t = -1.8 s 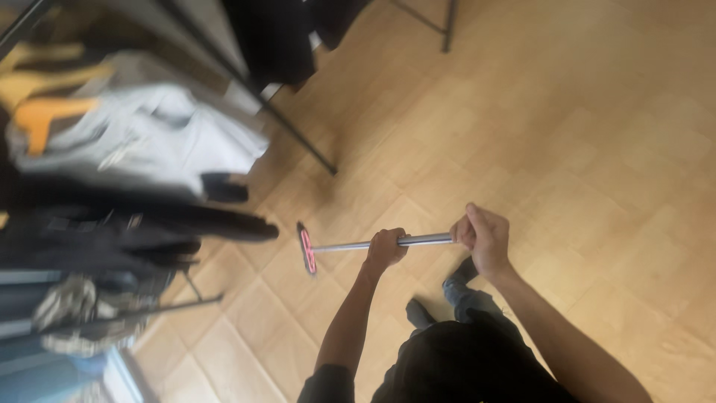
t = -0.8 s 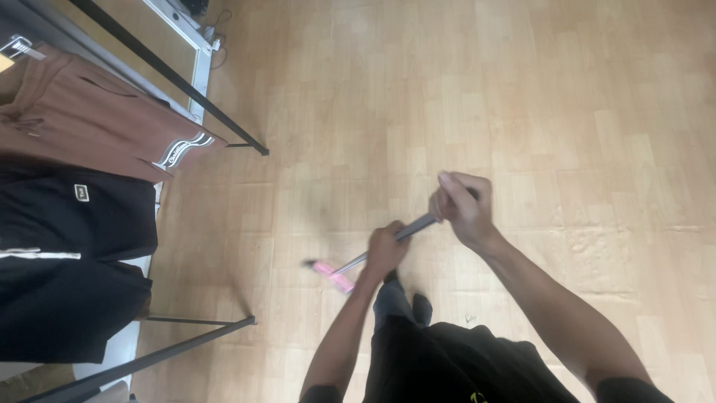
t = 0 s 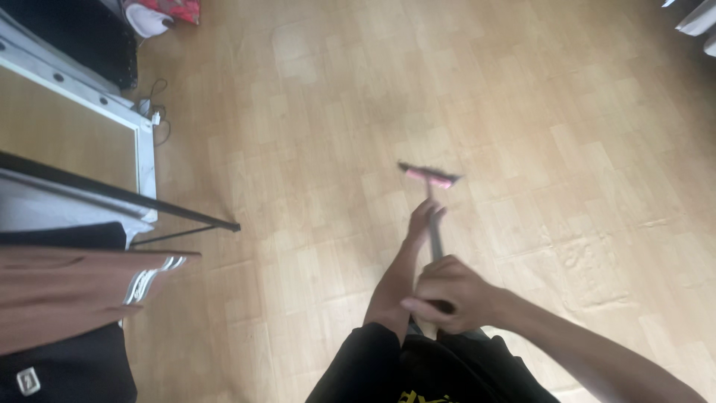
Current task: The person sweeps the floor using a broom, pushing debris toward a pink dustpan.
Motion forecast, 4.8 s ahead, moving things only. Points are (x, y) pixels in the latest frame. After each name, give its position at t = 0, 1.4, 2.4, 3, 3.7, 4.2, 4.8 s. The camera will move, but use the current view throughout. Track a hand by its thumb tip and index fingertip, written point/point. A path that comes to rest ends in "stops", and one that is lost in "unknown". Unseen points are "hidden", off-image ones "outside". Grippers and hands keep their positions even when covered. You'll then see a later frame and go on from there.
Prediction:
pink broom with metal handle: (431, 201) (353, 142) outside outside outside outside outside
left hand: (448, 205)/(443, 204) (377, 149)/(373, 157) (444, 37)/(444, 38) (427, 19)/(427, 19) outside outside outside
right hand: (414, 296)/(438, 311) (420, 35)/(423, 52) outside outside outside outside outside

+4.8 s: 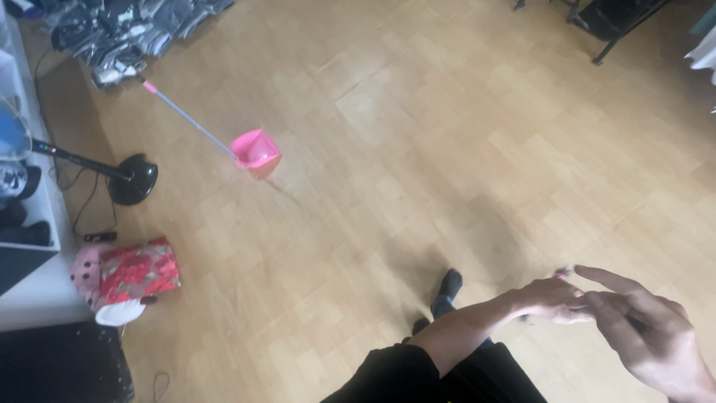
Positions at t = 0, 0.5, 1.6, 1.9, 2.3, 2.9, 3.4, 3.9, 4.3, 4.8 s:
pink broom with metal handle: (565, 297) (438, 148) (454, 45) outside (565, 3) outside outside outside outside outside
left hand: (600, 320)/(597, 309) (466, 181)/(462, 179) (482, 87)/(472, 92) (525, 28)/(506, 46) (594, 50)/(576, 63) outside outside outside outside outside
right hand: (605, 309)/(598, 281) (554, 177)/(547, 170) (535, 3)/outside outside outside outside outside outside outside outside

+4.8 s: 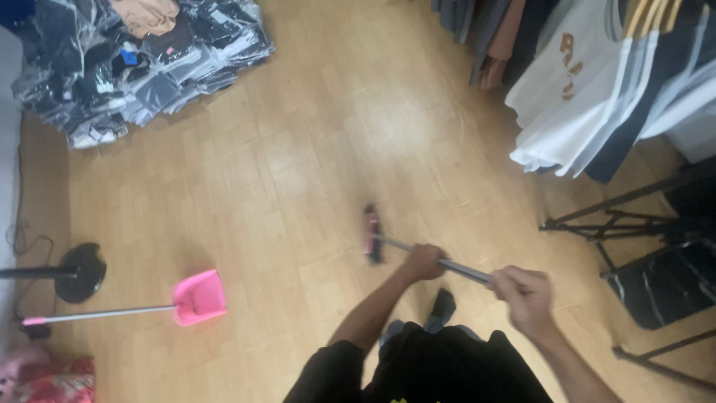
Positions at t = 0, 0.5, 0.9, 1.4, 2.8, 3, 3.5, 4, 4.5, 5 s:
pink broom with metal handle: (407, 247) (447, 183) (447, 153) (306, 168) (335, 37) outside (296, 53) outside outside (229, 35)
left hand: (445, 266)/(445, 264) (492, 201)/(480, 210) (479, 174)/(478, 165) (348, 176)/(348, 180) (376, 44)/(377, 48) outside (330, 56)/(332, 55) (291, 8)/(293, 11) outside (255, 49)/(255, 51)
right hand: (499, 276)/(491, 286) (521, 228)/(509, 224) (468, 152)/(465, 154) (377, 112)/(377, 133) outside outside outside outside outside outside

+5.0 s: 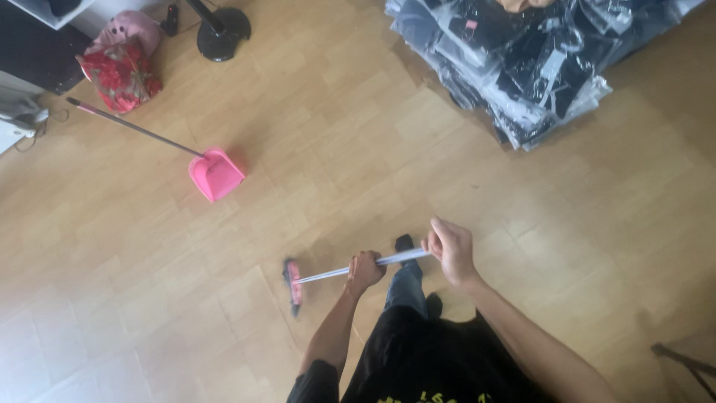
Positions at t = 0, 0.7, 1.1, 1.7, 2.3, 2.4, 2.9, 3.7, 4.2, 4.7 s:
pink broom with metal handle: (346, 271) (397, 111) (310, 151) (372, 7) (239, 107) (224, 91) (213, 112) (171, 195) (91, 206) (71, 250)
left hand: (384, 263)/(383, 261) (444, 131)/(435, 137) (347, 154)/(348, 153) (413, 28)/(415, 20) (271, 99)/(272, 107) (257, 73)/(263, 88) (258, 95)/(258, 96) (194, 185)/(201, 190) (130, 195)/(143, 198) (111, 234)/(121, 236)
right hand: (434, 219)/(436, 246) (433, 83)/(434, 109) (360, 64)/(372, 85) outside (274, 1)/(284, 15) outside (165, 39)/(187, 54) (20, 110)/(39, 121) outside/(15, 155) outside

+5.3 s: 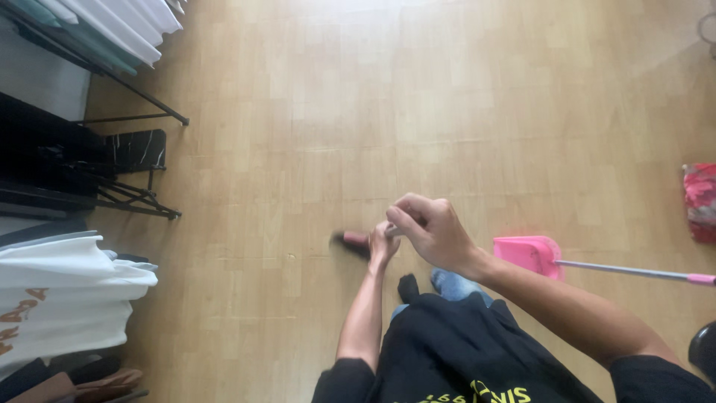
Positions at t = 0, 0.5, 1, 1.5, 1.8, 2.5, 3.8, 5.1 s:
pink broom with metal handle: (375, 237) (346, 205) (324, 131) (234, 83) (210, 130) (178, 19) outside outside
left hand: (398, 229)/(397, 227) (361, 202)/(359, 208) (348, 146)/(344, 154) (284, 100)/(282, 109) (248, 141)/(251, 147) (232, 52)/(232, 59) outside outside
right hand: (393, 212)/(392, 216) (349, 90)/(355, 118) (316, 57)/(329, 81) outside (175, 43)/(188, 57) outside outside outside

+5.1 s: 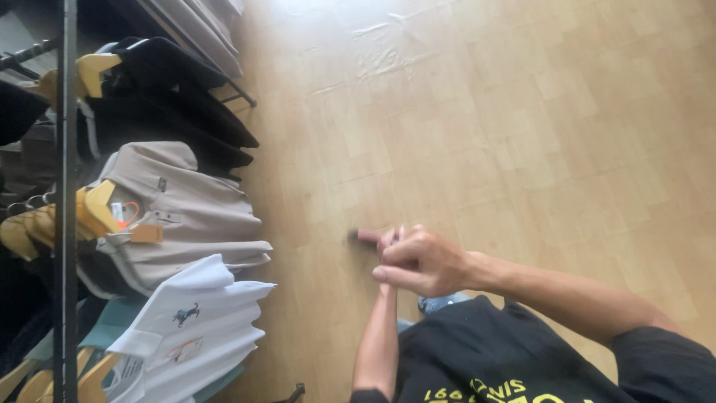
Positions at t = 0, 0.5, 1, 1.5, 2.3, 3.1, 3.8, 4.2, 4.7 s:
pink broom with metal handle: (384, 238) (357, 222) (307, 181) (282, 64) outside outside outside outside outside
left hand: (404, 233)/(402, 233) (382, 208)/(378, 215) (337, 177)/(336, 183) (334, 82)/(333, 91) outside outside outside outside outside
right hand: (382, 267)/(409, 274) (400, 96)/(410, 130) (276, 103)/(294, 126) outside outside outside outside outside outside

